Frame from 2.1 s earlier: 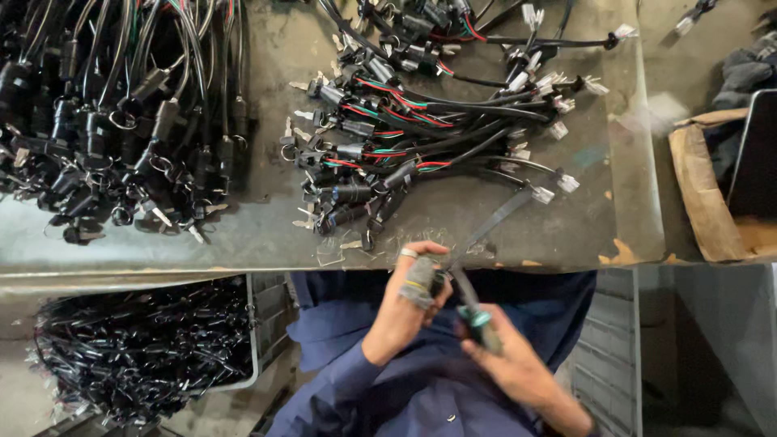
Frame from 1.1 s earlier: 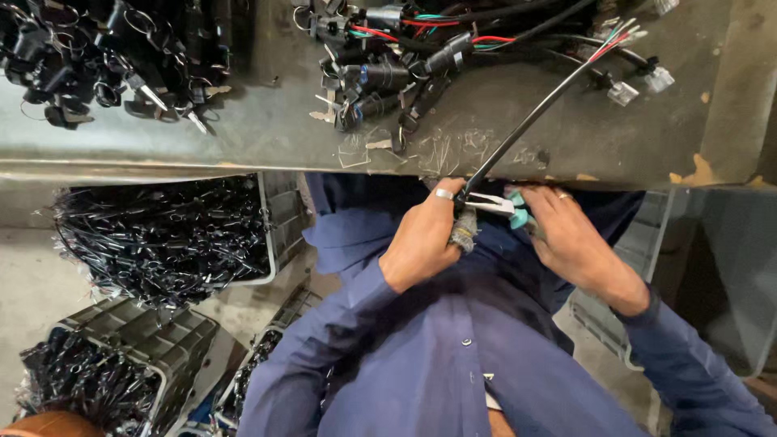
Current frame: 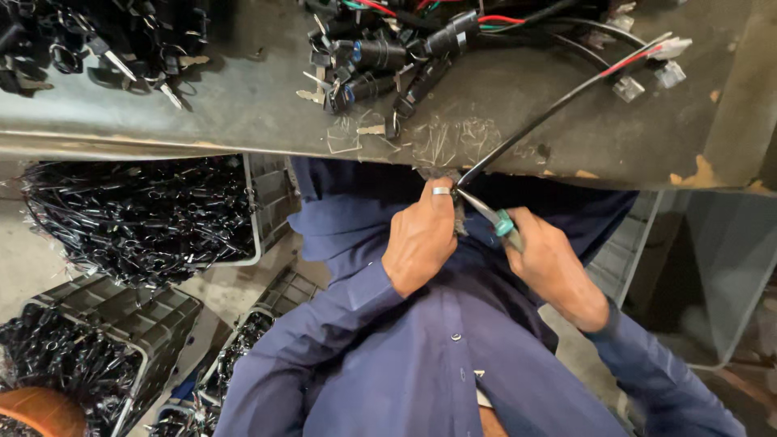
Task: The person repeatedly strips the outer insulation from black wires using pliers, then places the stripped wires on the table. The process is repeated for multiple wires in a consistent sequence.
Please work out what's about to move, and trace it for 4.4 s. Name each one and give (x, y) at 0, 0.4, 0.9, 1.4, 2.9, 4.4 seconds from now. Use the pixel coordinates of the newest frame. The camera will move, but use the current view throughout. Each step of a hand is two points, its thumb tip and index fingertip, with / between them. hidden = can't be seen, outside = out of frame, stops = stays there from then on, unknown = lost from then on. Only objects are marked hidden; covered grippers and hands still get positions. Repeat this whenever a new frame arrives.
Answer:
teal-handled needle-nose pliers: (501, 225) (496, 223) (490, 227) (503, 234) (520, 151) (508, 204)
key switch with black cable: (510, 142) (516, 135) (509, 133) (548, 167) (521, 108) (519, 102)
left hand: (444, 211)/(448, 176) (456, 218)/(454, 177) (449, 226)/(448, 174) (500, 261)/(508, 221) (439, 155)/(449, 103) (464, 204)/(466, 153)
right hand: (504, 231)/(508, 213) (491, 245)/(494, 219) (488, 254)/(487, 222) (471, 243)/(467, 213) (532, 173)/(533, 133) (506, 224)/(505, 197)

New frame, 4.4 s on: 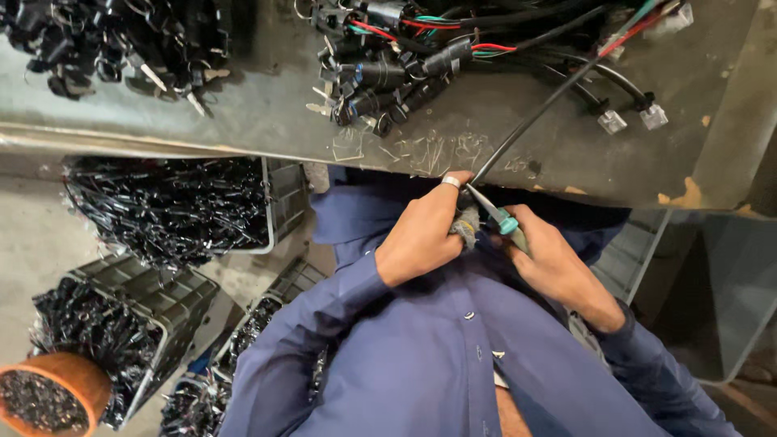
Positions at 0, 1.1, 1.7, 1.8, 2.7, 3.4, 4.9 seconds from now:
teal-handled needle-nose pliers: (505, 223) (541, 118) (547, 126) (549, 127) (549, 127) (549, 127) (541, 128)
key switch with black cable: (516, 132) hidden outside stops
key switch with black cable: hidden hidden (576, 155) (586, 184) (591, 166) (596, 206) (520, 135)
left hand: (461, 223)/(466, 175) (345, 44)/outside (515, 190)/(519, 184) (519, 222)/(529, 201) (500, 229)/(513, 204) (471, 243)/(509, 204) (470, 183)/(481, 149)
right hand: (502, 242)/(503, 216) (530, 151)/(561, 103) (581, 153)/(566, 116) outside/(772, 68) (563, 208)/(526, 196) (512, 219)/(531, 171) (524, 159)/(562, 132)

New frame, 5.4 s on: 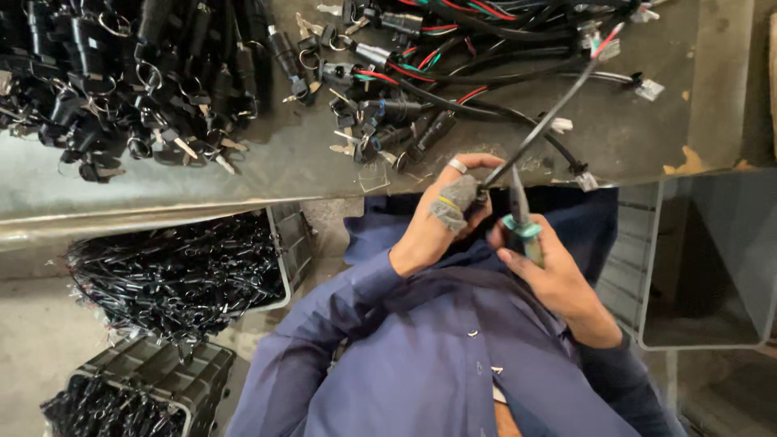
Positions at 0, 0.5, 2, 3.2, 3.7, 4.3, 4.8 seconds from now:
teal-handled needle-nose pliers: (522, 227) (546, 211) (489, 234) (534, 149) (578, 69) stops
key switch with black cable: (520, 151) (552, 188) (480, 168) hidden outside stops
key switch with black cable: hidden hidden hidden (433, 56) (570, 170) (594, 205) (590, 166)
left hand: (478, 183)/(495, 161) (499, 232)/(504, 189) (437, 234)/(437, 199) (332, 88)/(368, 12) (525, 241)/(538, 221) (536, 243)/(551, 217) (501, 228)/(512, 220)
right hand: (504, 256)/(508, 222) (546, 208)/(536, 186) (485, 250)/(489, 228) (544, 164)/(544, 123) (651, 82)/(566, 80) (698, 142)/(653, 156) (632, 177)/(582, 186)

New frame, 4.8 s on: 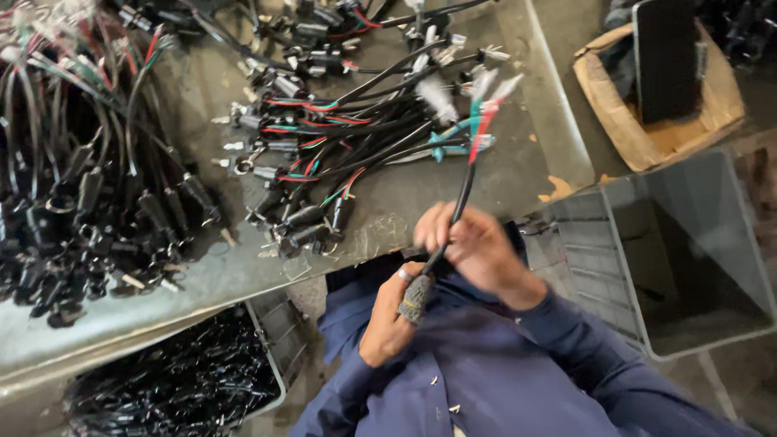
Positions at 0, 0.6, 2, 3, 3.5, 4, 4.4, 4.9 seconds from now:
teal-handled needle-nose pliers: (437, 146) (437, 146) (437, 146) (514, 192) (434, 271) (434, 259) (437, 262) (434, 270)
key switch with black cable: (456, 216) (456, 222) (443, 204) (347, 186) (442, 228) (396, 190) (405, 202) (404, 208)
left hand: (422, 284)/(430, 274) (400, 282)/(402, 257) (423, 260)/(417, 236) (346, 256)/(342, 245) (385, 265)/(402, 251) (400, 264)/(391, 240) (404, 268)/(396, 255) (394, 283)/(383, 257)
right hand: (464, 223)/(445, 237) (429, 262)/(425, 251) (437, 265)/(429, 251) (517, 208)/(512, 198) (441, 281)/(429, 254) (447, 270)/(433, 239) (463, 269)/(438, 249) (446, 277)/(438, 264)

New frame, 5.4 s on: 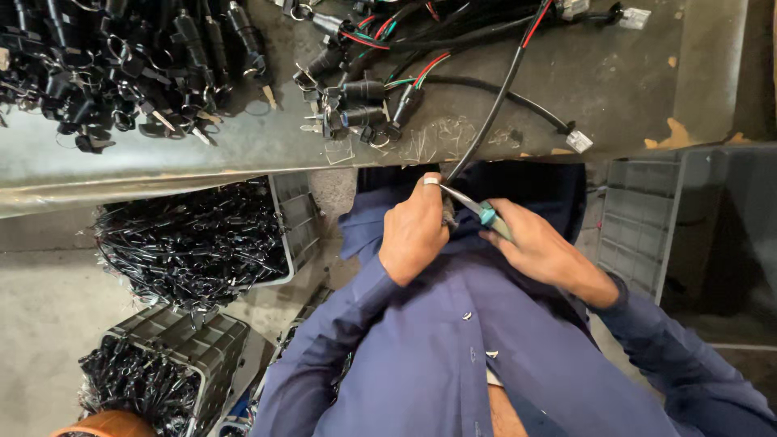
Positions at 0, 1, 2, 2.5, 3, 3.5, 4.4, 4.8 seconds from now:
teal-handled needle-nose pliers: (487, 215) (480, 210) (489, 110) (493, 49) stops
key switch with black cable: (486, 127) (493, 146) hidden hidden hidden hidden hidden hidden
key switch with black cable: (467, 81) (467, 81) (433, 41) outside (554, 166) (570, 178) (534, 178) (513, 131)
left hand: (436, 210)/(435, 173) (447, 228)/(440, 170) (407, 115)/(410, 75) (444, 107)/(443, 87) (502, 218)/(511, 194) (490, 230)/(497, 207) (465, 214)/(472, 173) (466, 186)/(461, 158)
right hand: (485, 236)/(490, 215) (477, 218)/(466, 199) (505, 144)/(497, 102) (506, 103)/(503, 69) outside/(697, 80) outside (484, 188)/(492, 178) (491, 188)/(481, 164)

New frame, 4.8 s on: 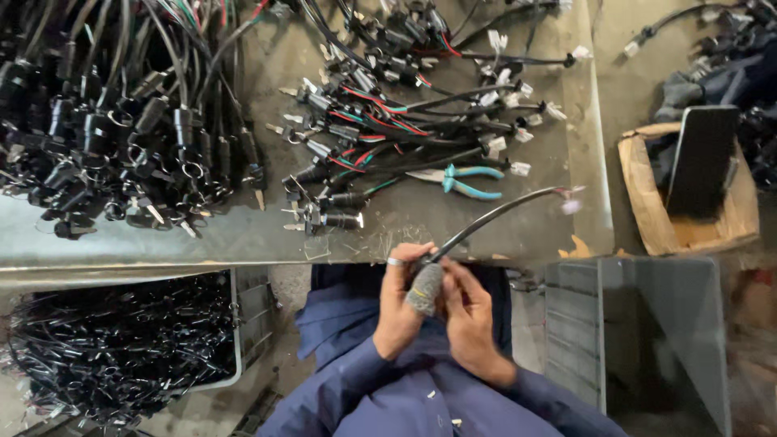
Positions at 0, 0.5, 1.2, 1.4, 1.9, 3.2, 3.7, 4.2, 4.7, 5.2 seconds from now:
teal-handled needle-nose pliers: (449, 178) (449, 178) (449, 178) (449, 178) (450, 174) (458, 279) (452, 289) (437, 296) (434, 287) (435, 286)
key switch with black cable: (467, 231) (465, 242) (491, 217) (486, 228) (430, 186) (437, 223) (438, 227) (427, 231) stops
left hand: (432, 273)/(427, 250) (429, 288)/(430, 263) (446, 276)/(438, 251) (429, 257)/(433, 254) (402, 237)/(403, 234) (421, 287)/(414, 269) (415, 290)/(407, 272) (400, 301)/(391, 274) (389, 288)/(385, 260) (412, 290)/(406, 261)
right hand: (451, 275)/(441, 256) (430, 310)/(421, 283) (446, 290)/(442, 273) (442, 267)/(437, 259) (452, 202)/(470, 178) (475, 289)/(461, 268) (467, 303)/(454, 289) (451, 310)/(436, 296) (435, 303)/(438, 291) (431, 300)/(428, 288)

